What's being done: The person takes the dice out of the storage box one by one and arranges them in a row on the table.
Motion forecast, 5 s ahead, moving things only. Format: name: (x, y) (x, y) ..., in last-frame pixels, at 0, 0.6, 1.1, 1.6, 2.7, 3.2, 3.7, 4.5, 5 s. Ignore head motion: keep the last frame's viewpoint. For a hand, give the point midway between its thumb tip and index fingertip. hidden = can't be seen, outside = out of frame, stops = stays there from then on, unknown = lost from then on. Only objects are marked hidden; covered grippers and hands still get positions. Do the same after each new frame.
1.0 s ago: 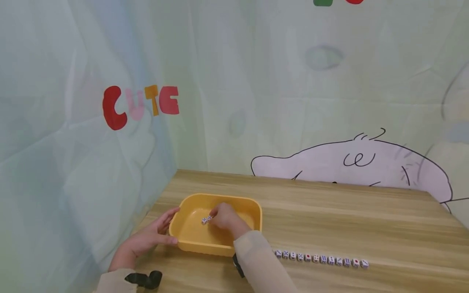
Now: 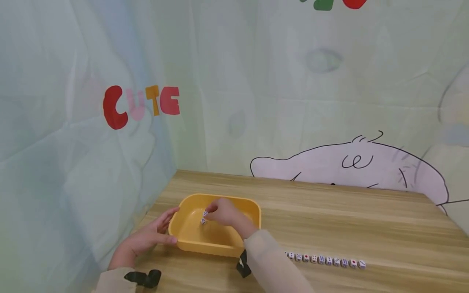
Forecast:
small white die: (206, 214) (226, 216) (273, 227) (322, 240) (371, 263) stops
right hand: (198, 215) (218, 218) (263, 227) (311, 239) (358, 260) (357, 257) (325, 221) (248, 196) (213, 195)

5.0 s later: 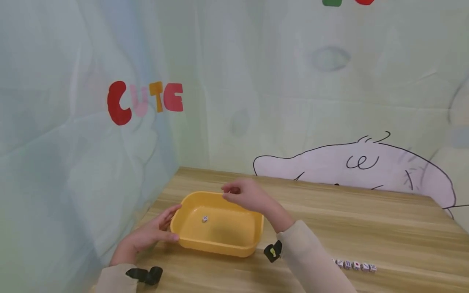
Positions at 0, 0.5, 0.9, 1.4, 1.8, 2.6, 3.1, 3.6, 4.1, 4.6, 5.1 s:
small white die: (205, 219) (205, 219) (205, 219) (205, 219) (205, 219) (205, 218) (205, 219) (204, 214) (212, 209) (253, 210) (292, 220)
right hand: (214, 193) (193, 203) (193, 206) (195, 211) (198, 215) (198, 218) (198, 221) (197, 215) (203, 211) (243, 211) (282, 222)

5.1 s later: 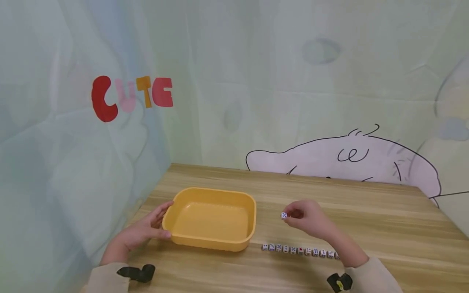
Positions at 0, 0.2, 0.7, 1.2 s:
small white die: (284, 215) (302, 220) (347, 235) (372, 253)
right hand: (273, 217) (290, 222) (334, 236) (361, 252)

